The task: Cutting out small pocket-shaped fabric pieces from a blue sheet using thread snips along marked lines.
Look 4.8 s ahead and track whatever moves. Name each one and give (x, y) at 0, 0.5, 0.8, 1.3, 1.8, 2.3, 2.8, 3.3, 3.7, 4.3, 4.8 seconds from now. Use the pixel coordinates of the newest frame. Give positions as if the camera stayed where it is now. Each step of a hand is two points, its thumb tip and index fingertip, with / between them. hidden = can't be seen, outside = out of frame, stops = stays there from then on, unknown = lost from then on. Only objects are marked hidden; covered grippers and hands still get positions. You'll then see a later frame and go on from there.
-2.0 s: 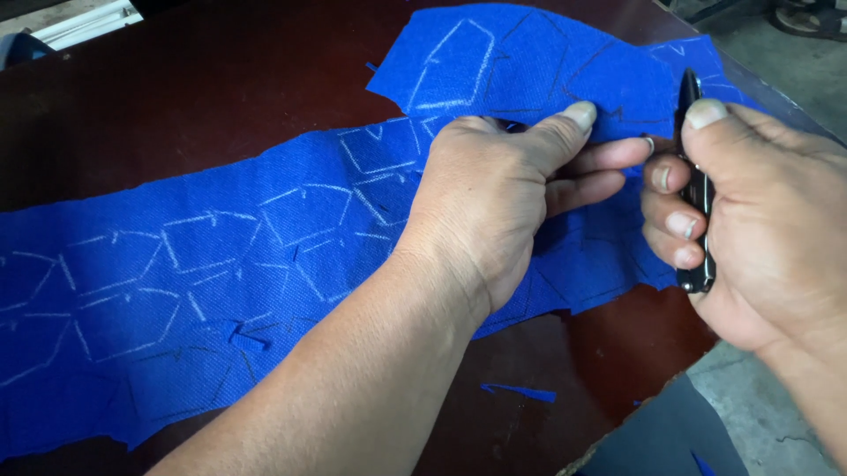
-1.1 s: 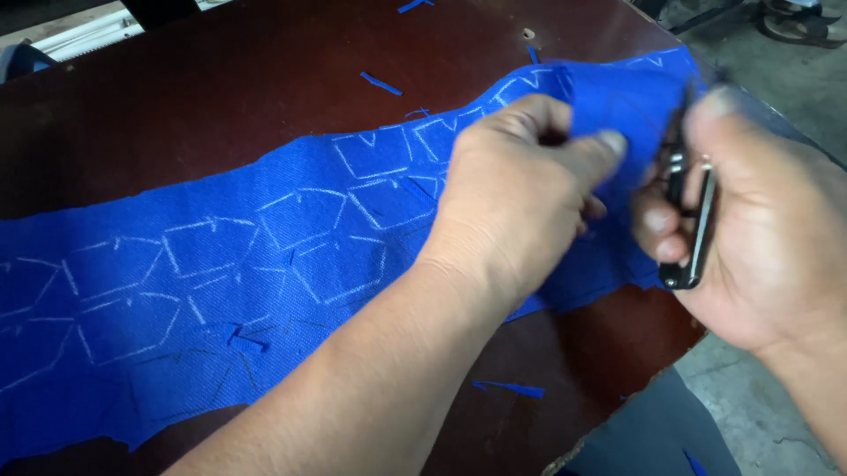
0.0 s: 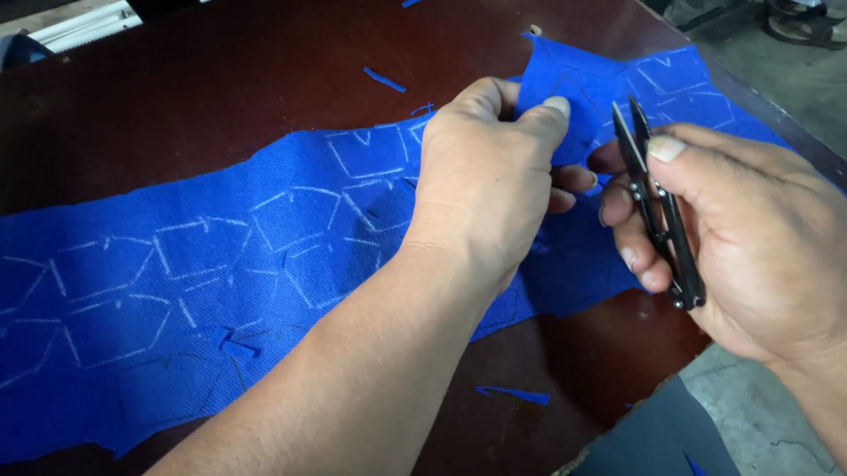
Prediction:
black thread snips: (656, 201) (655, 203) (659, 203) (657, 205) (652, 206) (656, 207) (655, 207) (657, 210) (659, 212) (707, 188) (648, 147)
small blue fabric piece: (576, 95) (572, 88) (592, 100) (595, 102) (594, 102) (595, 103) (605, 105) (611, 116) (614, 115) (595, 110) (582, 118)
left hand: (560, 98)/(560, 115) (566, 95)/(558, 106) (587, 112)/(576, 125) (592, 117)/(589, 131) (593, 120)/(582, 132) (594, 119)/(569, 135) (603, 117)/(576, 133) (609, 131)/(576, 127) (608, 132)/(580, 137) (569, 122)/(574, 115) (567, 147)/(569, 108)
right hand: (654, 145)/(600, 168) (650, 139)/(615, 188) (653, 136)/(612, 182) (641, 140)/(641, 205) (634, 143)/(636, 206) (631, 144)/(636, 204) (636, 143)/(640, 205) (638, 145)/(645, 204) (633, 144)/(659, 209) (737, 126)/(650, 157) (646, 113)/(612, 145)

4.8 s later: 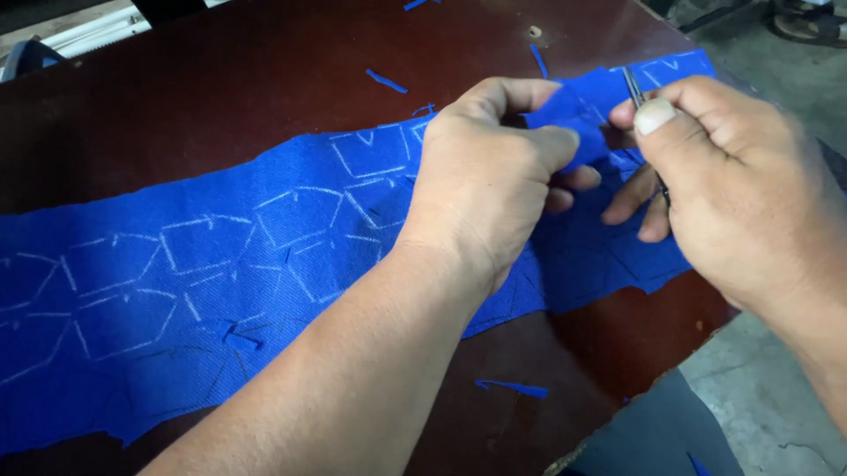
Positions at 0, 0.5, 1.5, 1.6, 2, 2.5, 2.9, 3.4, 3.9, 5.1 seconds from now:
black thread snips: (651, 145) (669, 181) (657, 54) (651, 65) (657, 126) (655, 187) (650, 181) (649, 188) (655, 176) (645, 192)
small blue fabric piece: (585, 116) (559, 108) (586, 118) (590, 122) (568, 124) (542, 101) (544, 100) (537, 105) (532, 104) (546, 100)
long chalk-marked blue fabric sheet: (344, 251) (365, 245) stops
left hand: (569, 145)/(571, 106) (537, 106)/(535, 90) (543, 97)/(536, 108) (532, 91)/(523, 111) (534, 105)/(539, 103) (533, 98)/(534, 107) (538, 108)/(530, 112) (532, 102)/(532, 109) (527, 94)/(521, 115) (551, 96)/(537, 118)
right hand: (649, 112)/(615, 143) (652, 98)/(624, 114) (628, 94)/(606, 74) (625, 107)/(609, 89) (659, 86)/(614, 92) (625, 123)/(582, 159) (624, 119)/(584, 169) (619, 130)/(566, 179) (642, 116)/(591, 165) (606, 128)/(568, 180)

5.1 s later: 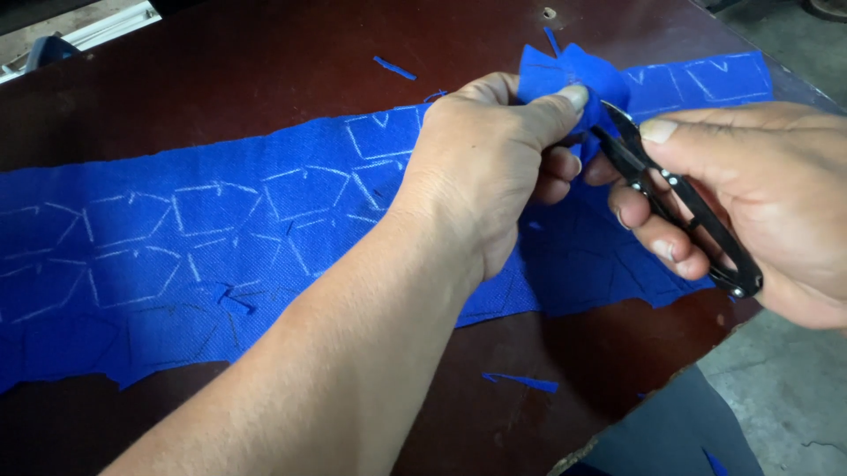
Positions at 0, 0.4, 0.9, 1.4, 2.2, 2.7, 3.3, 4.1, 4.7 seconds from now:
black thread snips: (678, 198) (695, 196) (696, 201) (695, 199) (696, 199) (700, 201) (720, 187) (704, 194) (704, 195)
small blue fabric piece: (576, 90) (592, 95) (599, 97) (599, 95) (601, 96) stops
left hand: (582, 86)/(565, 109) (595, 104)/(581, 128) (601, 107)/(584, 131) (598, 110)/(582, 132) (604, 120)/(574, 136) (594, 130)/(582, 140) (592, 130)/(576, 141) (594, 138)/(569, 148) (593, 136)/(573, 141)
right hand: (642, 125)/(594, 179) (660, 128)/(615, 177) (664, 130)/(614, 181) (658, 133)/(621, 182) (665, 130)/(617, 174) (679, 132)/(616, 173) (688, 124)/(626, 173) (661, 130)/(621, 176) (664, 131)/(623, 177)

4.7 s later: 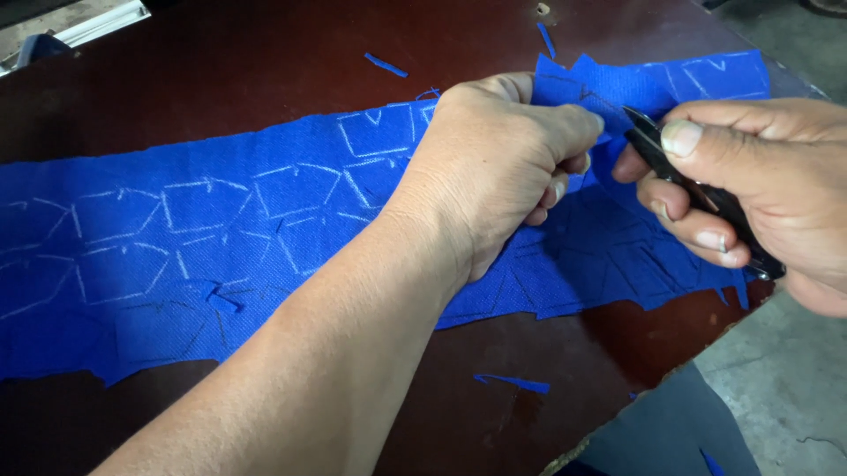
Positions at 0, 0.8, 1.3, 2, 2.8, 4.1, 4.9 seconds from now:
black thread snips: (701, 194) (700, 193) (697, 194) (696, 192) (689, 193) (688, 182) (679, 191)
small blue fabric piece: (598, 98) (599, 97) (600, 96) (602, 90) (602, 91) (577, 99) (589, 84)
left hand: (589, 133)/(568, 137) (592, 127)/(564, 138) (596, 125)/(563, 135) (600, 96)/(564, 128) (602, 98)/(560, 124) (567, 104)/(569, 116) (572, 75)/(566, 85)
right hand: (662, 129)/(621, 176) (663, 128)/(618, 175) (659, 130)/(618, 176) (661, 131)/(625, 175) (653, 130)/(617, 172) (667, 110)/(614, 153) (660, 118)/(606, 161)

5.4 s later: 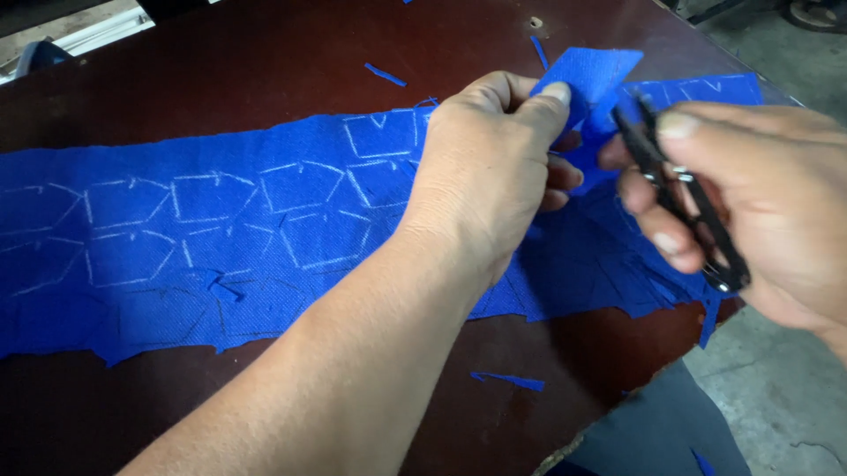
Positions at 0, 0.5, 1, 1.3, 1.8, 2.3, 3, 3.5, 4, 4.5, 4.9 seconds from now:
black thread snips: (678, 192) (673, 120) (709, 208) (739, 176) (752, 183) (694, 215) (685, 185) (688, 186) (687, 186) (699, 176) (704, 171)
small blue fabric piece: (590, 103) (600, 127) (604, 160) (629, 222) (625, 200) (614, 195) (612, 174) (615, 174) (614, 174) (618, 174) (618, 156)
left hand: (563, 84)/(563, 118) (560, 84)/(546, 117) (569, 108)/(566, 124) (587, 115)/(591, 119) (617, 68)/(615, 94) (625, 72)/(605, 87) (604, 99)/(598, 85) (603, 105)/(606, 87) (612, 101)/(608, 85) (598, 110)/(598, 69) (589, 91)/(588, 86)
right hand: (658, 125)/(607, 160) (617, 155)/(629, 122) (633, 175)/(625, 168) (714, 100)/(658, 117) (799, 69)/(655, 131) (686, 130)/(634, 167) (653, 101)/(623, 152) (651, 113)/(629, 158) (653, 108)/(623, 152) (691, 90)/(637, 137) (669, 94)/(638, 123)

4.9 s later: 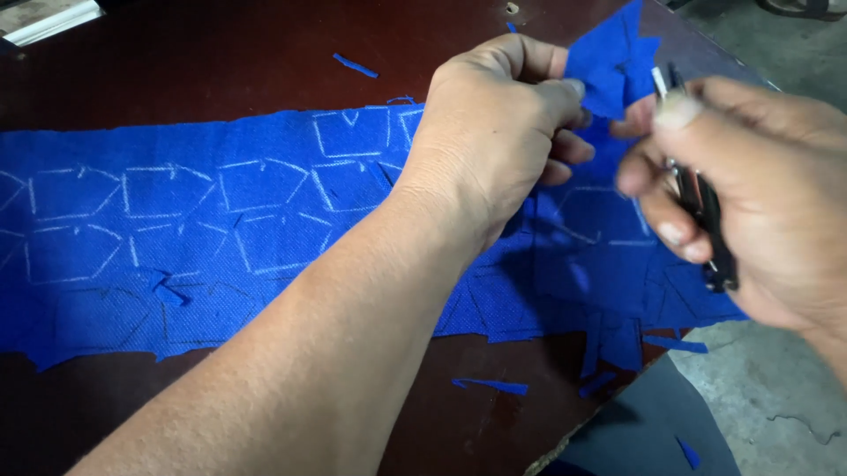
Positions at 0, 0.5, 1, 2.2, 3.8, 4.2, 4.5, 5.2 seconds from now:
black thread snips: (693, 185) (689, 147) (730, 138) (670, 192) (779, 19) (797, 133) outside (671, 200)
small blue fabric piece: (603, 165) (602, 165) (603, 172) (596, 165) (648, 153) (666, 200) (666, 201) (602, 139)
left hand: (576, 94)/(576, 89) (611, 89)/(590, 105) (587, 97)/(577, 83) (587, 96)/(579, 86) (575, 130)/(591, 121) (560, 117)/(576, 105) (555, 118)/(572, 107) (581, 91)/(581, 95)
right hand: (660, 102)/(628, 131) (619, 155)/(623, 130) (746, 60)/(674, 58) (684, 107)/(621, 135) (711, 32)/(692, 18) (831, 19)/(770, 79) outside/(815, 69) (657, 123)/(606, 151)

